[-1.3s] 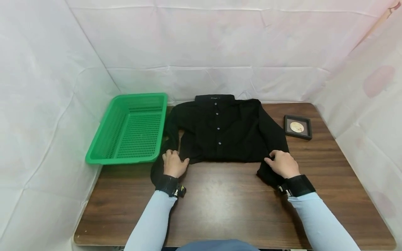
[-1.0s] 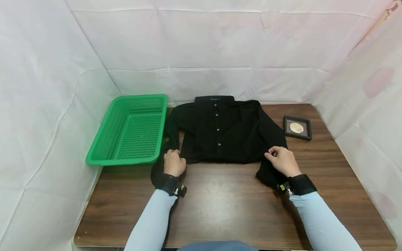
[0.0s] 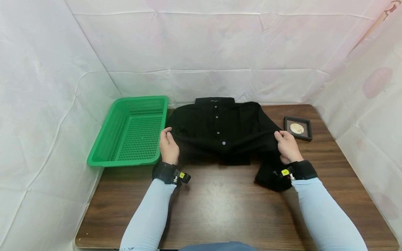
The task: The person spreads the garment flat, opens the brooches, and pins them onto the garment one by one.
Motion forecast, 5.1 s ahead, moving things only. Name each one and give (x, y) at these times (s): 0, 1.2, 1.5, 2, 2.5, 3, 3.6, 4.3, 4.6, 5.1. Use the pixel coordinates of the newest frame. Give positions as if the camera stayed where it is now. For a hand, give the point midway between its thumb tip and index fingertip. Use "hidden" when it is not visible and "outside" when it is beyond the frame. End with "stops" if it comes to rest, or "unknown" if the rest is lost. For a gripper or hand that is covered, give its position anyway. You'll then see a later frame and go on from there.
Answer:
black button-up shirt: (221, 135) (221, 147) (221, 148) (222, 149) (222, 151) (223, 156) (223, 158) (222, 165) stops
left hand: (168, 130) (171, 171) (177, 181) (171, 159) (169, 159) (173, 182) (166, 176) (167, 195) (180, 184) (220, 160)
right hand: (275, 133) (267, 166) (268, 175) (267, 157) (273, 159) (267, 180) (272, 172) (275, 177) (279, 167) (291, 170)

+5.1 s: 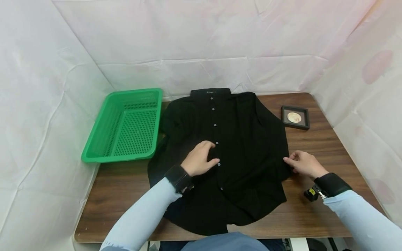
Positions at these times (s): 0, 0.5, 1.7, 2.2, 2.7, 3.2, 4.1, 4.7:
left hand: (216, 153) (228, 149) unknown
right hand: (288, 160) (288, 156) (307, 150) (310, 154) (309, 133) (309, 144) unknown

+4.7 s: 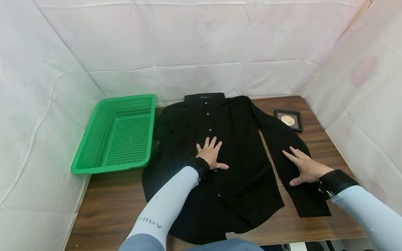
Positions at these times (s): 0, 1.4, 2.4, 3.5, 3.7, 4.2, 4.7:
right hand: (286, 168) (256, 151) (228, 145) (227, 142) stops

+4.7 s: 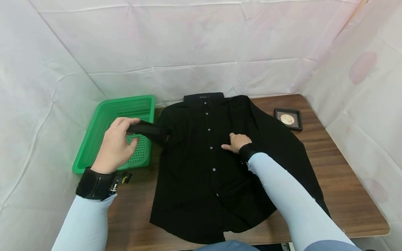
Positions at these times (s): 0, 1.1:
left hand: (135, 131) (122, 119)

